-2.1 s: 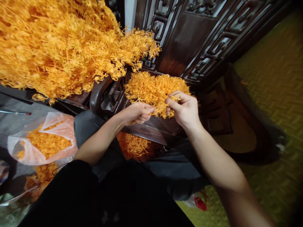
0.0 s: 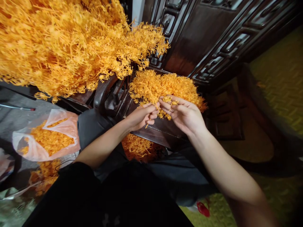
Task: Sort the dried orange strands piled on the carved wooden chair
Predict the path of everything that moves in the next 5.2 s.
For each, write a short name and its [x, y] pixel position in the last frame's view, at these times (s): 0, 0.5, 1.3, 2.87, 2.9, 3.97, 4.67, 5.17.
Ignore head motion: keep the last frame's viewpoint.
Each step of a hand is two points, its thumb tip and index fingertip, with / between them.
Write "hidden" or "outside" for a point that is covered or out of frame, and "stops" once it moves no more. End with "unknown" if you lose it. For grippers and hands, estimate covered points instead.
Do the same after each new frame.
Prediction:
dried orange sprig: [156, 111] [153, 108] [154, 122] hidden hidden hidden hidden hidden
left hand: [162, 107]/[156, 109] [154, 98]/[155, 108] [163, 118]/[159, 116] [141, 145]/[140, 144] [140, 146]/[138, 144] [46, 66]/[47, 38] [48, 49]/[47, 44] [58, 60]/[56, 54]
right hand: [169, 107]/[169, 98] [167, 104]/[166, 99] [167, 101]/[168, 99] [182, 118]/[181, 114] [177, 123]/[177, 121] [74, 33]/[36, 2] [115, 7]/outside outside

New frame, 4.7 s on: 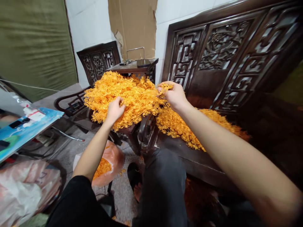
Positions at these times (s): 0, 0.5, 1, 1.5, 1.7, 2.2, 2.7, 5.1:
left hand: [124, 104]/[123, 102] [126, 108]/[125, 106] [144, 102]/[141, 95] [153, 126]/[152, 119] [143, 109]/[140, 100] [149, 102]/[140, 85] [152, 112]/[150, 103] [154, 113]/[145, 106]
right hand: [159, 88]/[157, 85] [179, 79]/[174, 73] [162, 91]/[155, 84] [147, 110]/[141, 104] [154, 101]/[151, 100] [166, 92]/[164, 88] [152, 104]/[142, 99] [291, 89]/[281, 89]

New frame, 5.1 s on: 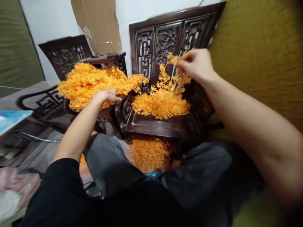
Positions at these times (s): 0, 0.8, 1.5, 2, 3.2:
branching dried orange sprig: [171, 77] [197, 81] [170, 101] [164, 101] [151, 109]
sparse dried orange sprig: hidden [145, 120] [144, 122] [137, 129] [137, 129]
left hand: [124, 93]/[118, 89] [140, 112]/[141, 109] [140, 126]/[145, 120] [171, 106]/[173, 111] [155, 105]/[154, 107]
right hand: [178, 62]/[178, 64] [202, 74]/[204, 76] [171, 94]/[173, 95] [168, 100]/[169, 99] [159, 119]/[159, 120]

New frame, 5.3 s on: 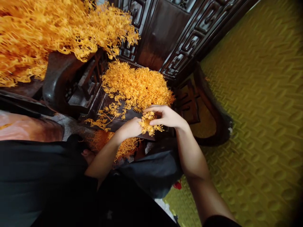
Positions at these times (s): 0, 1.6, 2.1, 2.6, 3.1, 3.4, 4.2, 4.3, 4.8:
branching dried orange sprig: [149, 123] [149, 127] [148, 127] [148, 120] [144, 120] stops
right hand: [147, 124]/[142, 112] [149, 119]/[146, 111] [152, 115]/[148, 111] [156, 98]/[156, 100] [166, 99]/[165, 98] [141, 112]/[138, 111] [157, 96]/[157, 93] [150, 102]/[150, 93] [142, 117]/[136, 111]

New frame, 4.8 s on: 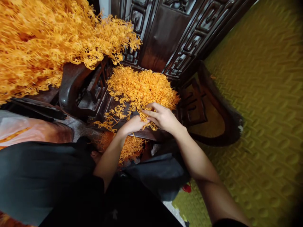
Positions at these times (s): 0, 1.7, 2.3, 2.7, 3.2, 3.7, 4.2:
branching dried orange sprig: [147, 120] [152, 121] [153, 122] [148, 121] [149, 122] stops
left hand: [149, 121]/[144, 127] [152, 118]/[147, 124] [156, 121]/[149, 125] [150, 116]/[146, 122] [149, 118]/[146, 124] stops
right hand: [147, 118]/[141, 112] [170, 88]/[169, 87] [151, 113]/[150, 110] [173, 93]/[176, 94] [158, 103]/[154, 97] [165, 103]/[164, 103] [161, 109]/[161, 110]

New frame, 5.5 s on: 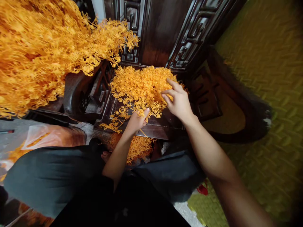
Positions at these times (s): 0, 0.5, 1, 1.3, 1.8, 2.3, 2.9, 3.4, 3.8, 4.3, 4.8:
branching dried orange sprig: [146, 112] [145, 112] [139, 111] [135, 110] [138, 115] [144, 106] [146, 106] [152, 112] [150, 115] [145, 111] [140, 108]
right hand: [162, 95]/[159, 91] [154, 108]/[153, 107] [162, 97]/[163, 93] [154, 102]/[151, 100] [141, 112]/[142, 102] [166, 92]/[166, 90] [168, 90]/[167, 87] [163, 97]/[163, 100] [154, 111]/[155, 108] [175, 88]/[176, 83] [142, 113]/[145, 106]

